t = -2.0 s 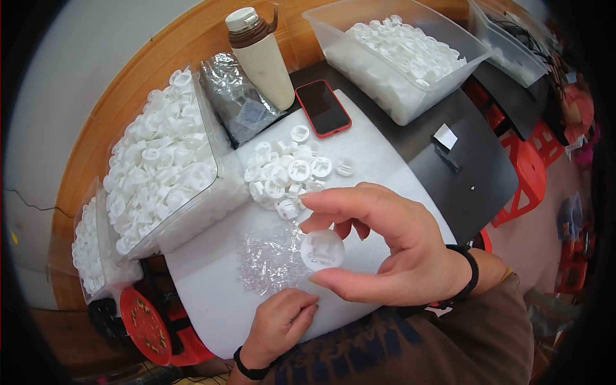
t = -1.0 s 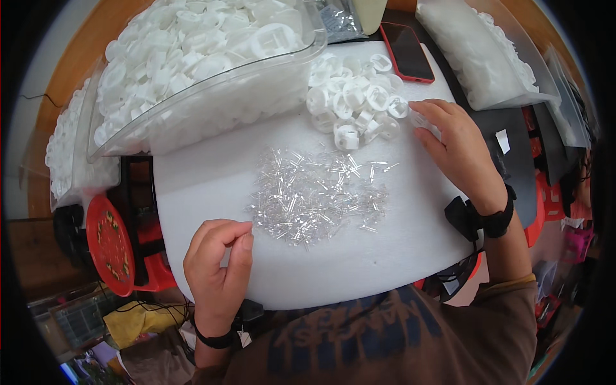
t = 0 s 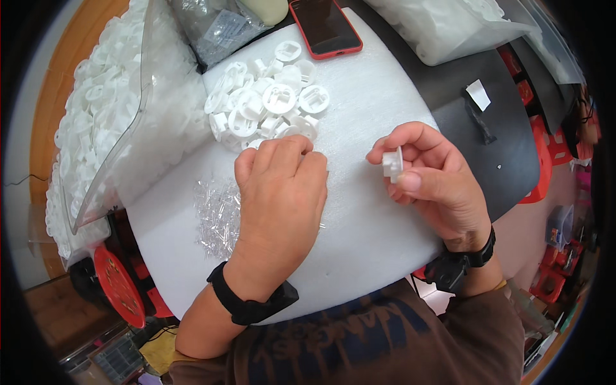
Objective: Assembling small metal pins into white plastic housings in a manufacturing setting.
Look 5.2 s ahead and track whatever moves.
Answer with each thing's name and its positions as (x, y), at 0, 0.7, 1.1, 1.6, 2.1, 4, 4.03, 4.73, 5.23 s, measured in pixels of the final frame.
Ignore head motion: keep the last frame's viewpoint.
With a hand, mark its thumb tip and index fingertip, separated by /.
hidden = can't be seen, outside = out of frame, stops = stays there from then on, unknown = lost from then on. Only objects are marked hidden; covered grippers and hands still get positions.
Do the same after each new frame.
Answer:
round white plastic housing: (393, 165) (352, 188) (288, 197) (271, 196) (268, 203) (269, 209) stops
small two-legged metal pin: hidden hidden hidden (209, 230) (236, 230) (255, 228) (255, 228) (262, 226) (248, 227)
left hand: (315, 176)/(320, 161) (263, 228)/(262, 209) (215, 256)/(205, 232) (193, 248)/(202, 219) (237, 243)/(214, 218) (257, 244)/(229, 221) (258, 244)/(230, 222) (265, 246)/(241, 224) (253, 233)/(227, 212)
right hand: (407, 167)/(386, 138) (384, 163)/(318, 152) (313, 165)/(250, 164) (286, 181)/(243, 163) (289, 204)/(250, 164) (286, 236)/(254, 183) (288, 235)/(255, 182) (296, 236)/(249, 190) (288, 238)/(251, 177)

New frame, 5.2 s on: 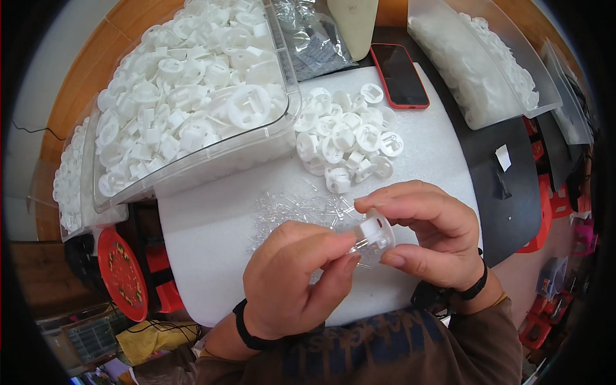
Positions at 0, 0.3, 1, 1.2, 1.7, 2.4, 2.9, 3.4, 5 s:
round white plastic housing: (375, 232) (375, 242) (376, 237) (377, 238) (381, 243) (382, 238) (385, 249) (392, 256) (393, 260)
small two-legged metal pin: (359, 246) (365, 250) (356, 244) (350, 241) (345, 240) hidden hidden hidden hidden
left hand: (352, 252)/(352, 232) (350, 254)/(355, 241) (345, 247)/(342, 232) (344, 245)/(340, 232) (340, 244)/(340, 231) (337, 238)/(341, 225) (342, 246)/(343, 233) (346, 255)/(349, 239) (348, 250)/(354, 236)
right hand: (385, 258)/(377, 206) (380, 273)/(372, 223) (382, 268)/(378, 215) (377, 268)/(375, 215) (370, 271)/(378, 216) (371, 267)/(377, 216) (373, 276)/(379, 229) (379, 282)/(384, 238) (376, 279)/(414, 219)

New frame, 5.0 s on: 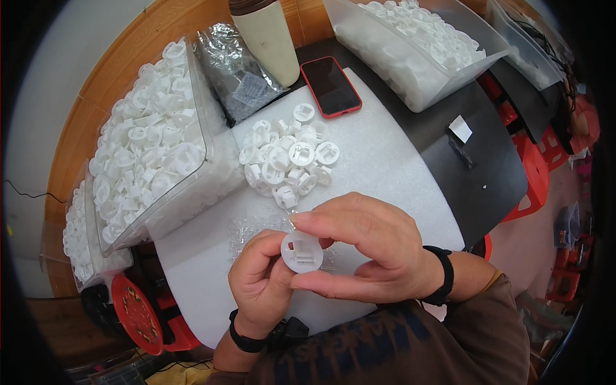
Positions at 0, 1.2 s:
left hand: (289, 253)/(294, 241) (287, 273)/(289, 257)
right hand: (305, 272)/(296, 214) (374, 147)/(356, 116)

